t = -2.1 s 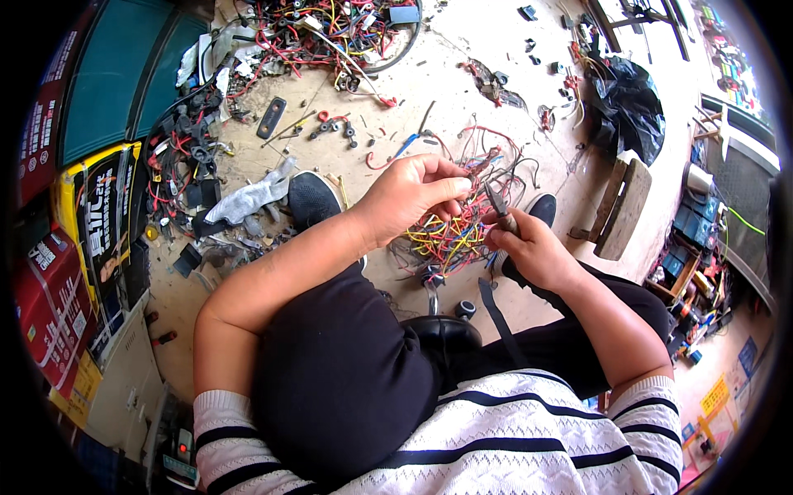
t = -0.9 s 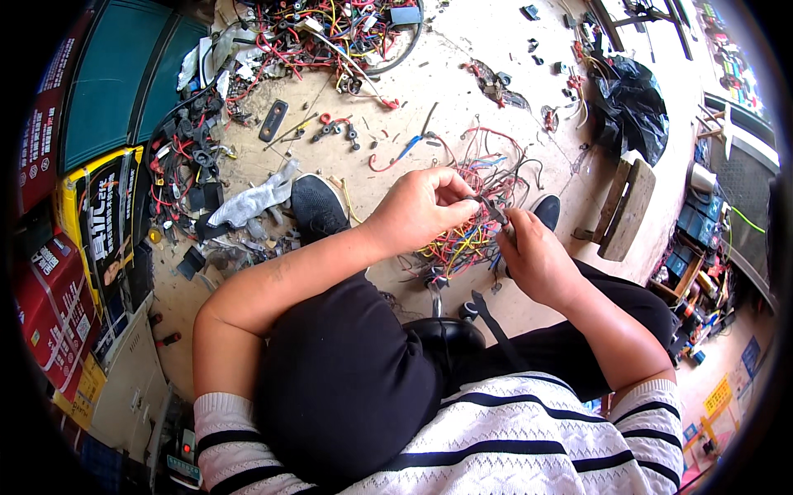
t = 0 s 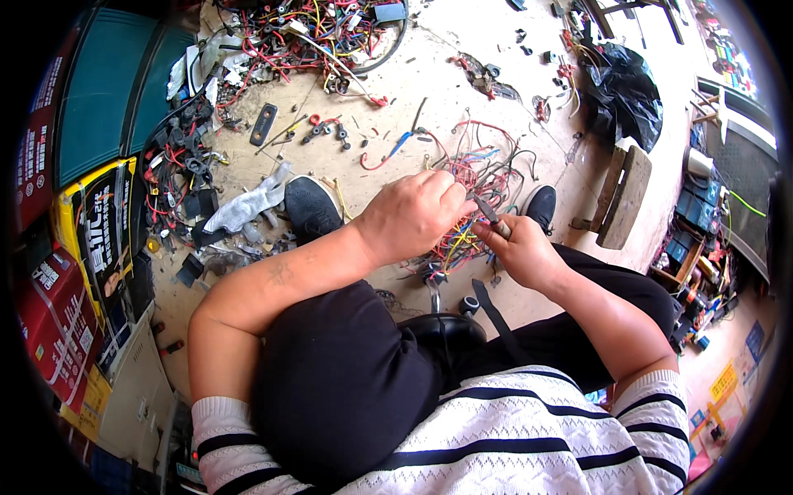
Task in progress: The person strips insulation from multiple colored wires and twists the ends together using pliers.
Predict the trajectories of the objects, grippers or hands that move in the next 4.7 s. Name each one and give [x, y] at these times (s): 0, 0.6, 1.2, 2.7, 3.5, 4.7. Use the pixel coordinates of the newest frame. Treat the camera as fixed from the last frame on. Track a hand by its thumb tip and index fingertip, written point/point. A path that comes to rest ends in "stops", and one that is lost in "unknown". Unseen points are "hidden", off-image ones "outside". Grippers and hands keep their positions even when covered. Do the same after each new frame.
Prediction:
pliers: [493, 219] [481, 222] [461, 216] [461, 228] [489, 283] [511, 264]
short thin wire: [471, 198] [456, 211] [441, 191] [441, 207] hidden hidden
left hand: [463, 211]/[455, 200] [450, 207]/[442, 230] [437, 185]/[445, 194] [440, 217]/[439, 229] [425, 182]/[427, 163] [414, 208]/[413, 208]
right hand: [476, 230]/[489, 243] [481, 229]/[495, 228] [444, 222]/[451, 244] [448, 240]/[464, 263] [497, 294]/[506, 290] [508, 278]/[523, 274]

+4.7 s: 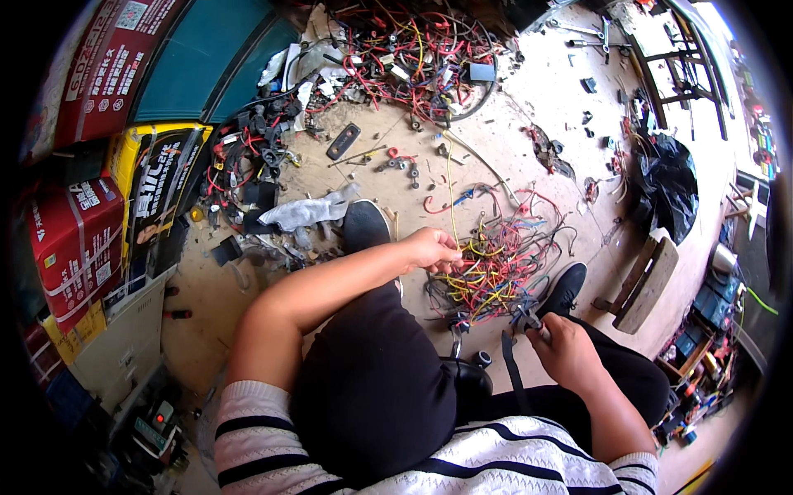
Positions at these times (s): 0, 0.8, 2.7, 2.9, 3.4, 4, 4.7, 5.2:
pliers: [538, 325] [557, 303] [635, 332] [609, 324] [636, 306] [567, 344] [569, 352] [568, 352]
long yellow wire: [451, 210] [547, 284] hidden hidden hidden hidden hidden hidden
red wire with ring terminals: [508, 194] [508, 194] [578, 301] [551, 298] [571, 288] [562, 286] [564, 298] [561, 295]
left hand: [461, 257]/[459, 257] [491, 332]/[490, 329] [588, 357]/[583, 347] [569, 348]/[564, 340] [579, 339]/[572, 336] [572, 334]/[570, 323] [572, 344]/[570, 334] [571, 340]/[568, 327]
right hand: [532, 337]/[545, 336] [534, 317]/[532, 319] [616, 342]/[600, 340] [595, 338]/[581, 334] [619, 317]/[600, 321] [557, 375]/[537, 353] [558, 376]/[542, 369] [558, 368]/[545, 370]

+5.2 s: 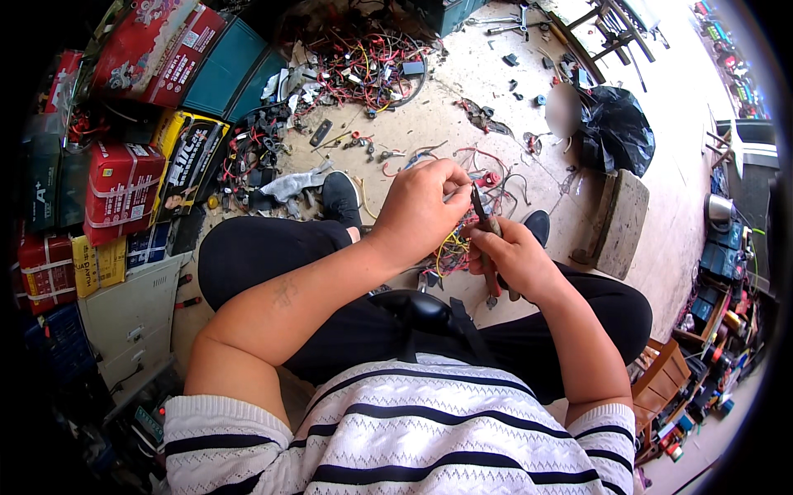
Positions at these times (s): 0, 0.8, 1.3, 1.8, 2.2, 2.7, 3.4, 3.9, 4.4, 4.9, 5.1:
pliers: [483, 219] [502, 195] [542, 147] [516, 152] [527, 179] [501, 234] [537, 165] [514, 177] stops
red wire with ring terminals: [473, 184] [488, 171] [531, 153] [497, 175] [492, 179] [490, 226] [491, 140] [500, 148] [495, 152] stops
white cable sleeve: hidden hidden hidden [470, 125] [396, 104] [486, 114] hidden hidden hidden hidden hidden
left hand: [466, 190]/[461, 183] [483, 176]/[477, 171] [527, 153]/[520, 155] [466, 32]/[474, 38] [307, 6]/[328, 4] [457, 55]/[464, 43] [481, 149]/[479, 148] [488, 159]/[491, 155] [490, 158]/[490, 154] [485, 161]/[488, 155] [486, 163]/[487, 156]
right hand: [475, 232]/[472, 247] [489, 199]/[504, 216] [551, 155]/[554, 165] [503, 166]/[499, 169] [522, 203]/[524, 205] [515, 238]/[526, 240] [522, 178]/[517, 191] [516, 200]/[522, 215] [519, 196]/[527, 205] stops

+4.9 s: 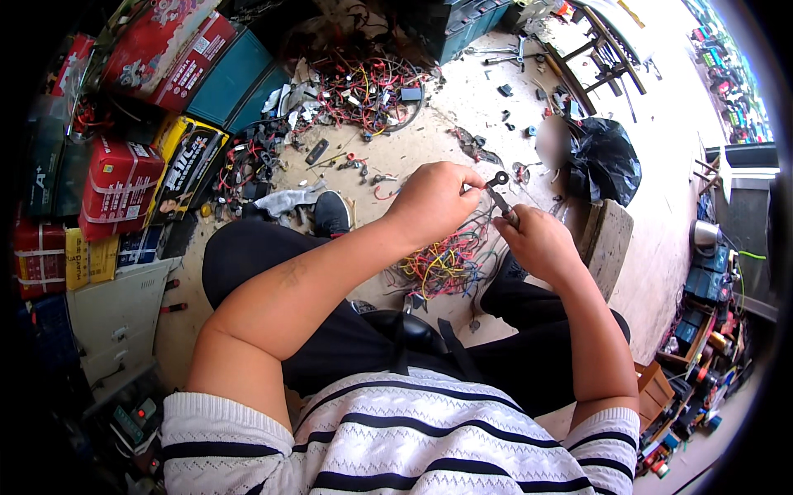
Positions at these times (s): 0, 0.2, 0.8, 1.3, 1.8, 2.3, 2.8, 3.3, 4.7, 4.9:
pliers: [504, 208] [504, 210] [508, 196] [530, 182] [585, 162] [600, 206] [525, 231] [501, 233] [495, 197] [493, 197]
red wire with ring terminals: [483, 186] [483, 188] [496, 177] [518, 161] [529, 167] hidden hidden hidden hidden hidden
short dark wire piece: hidden hidden hidden hidden hidden hidden [384, 179] [380, 178] [484, 172] [484, 173]
left hand: [474, 192]/[477, 185] [476, 194]/[476, 187] [492, 189]/[491, 184] [509, 165]/[507, 164] [525, 165]/[521, 171] [468, 227]/[460, 211] [385, 194]/[388, 192] [385, 180]/[381, 178] [470, 192]/[477, 175] [468, 193]/[475, 176]
right hand: [500, 222]/[517, 233] [501, 223]/[518, 232] [499, 205]/[508, 227] [520, 191]/[530, 202] [567, 159]/[564, 178] [573, 202]/[576, 224] [519, 241]/[539, 244] [498, 244]/[513, 237] [502, 221]/[515, 212] [500, 221]/[512, 211]

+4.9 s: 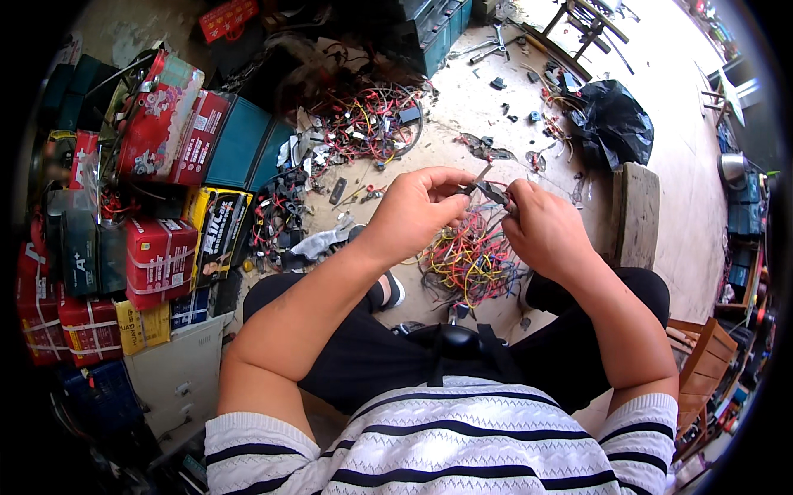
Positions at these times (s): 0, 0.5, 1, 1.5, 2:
short dark wire piece: [480, 177] [481, 180] [468, 192] [478, 170] [462, 172]
left hand: [468, 200]/[473, 182] [469, 201]/[474, 188] [469, 207]/[471, 187] [484, 182]/[482, 180] [466, 180]/[466, 181]
right hand: [510, 218]/[521, 205] [513, 219]/[524, 205] [505, 221]/[522, 218] [495, 208]/[516, 213] [495, 206]/[507, 209]

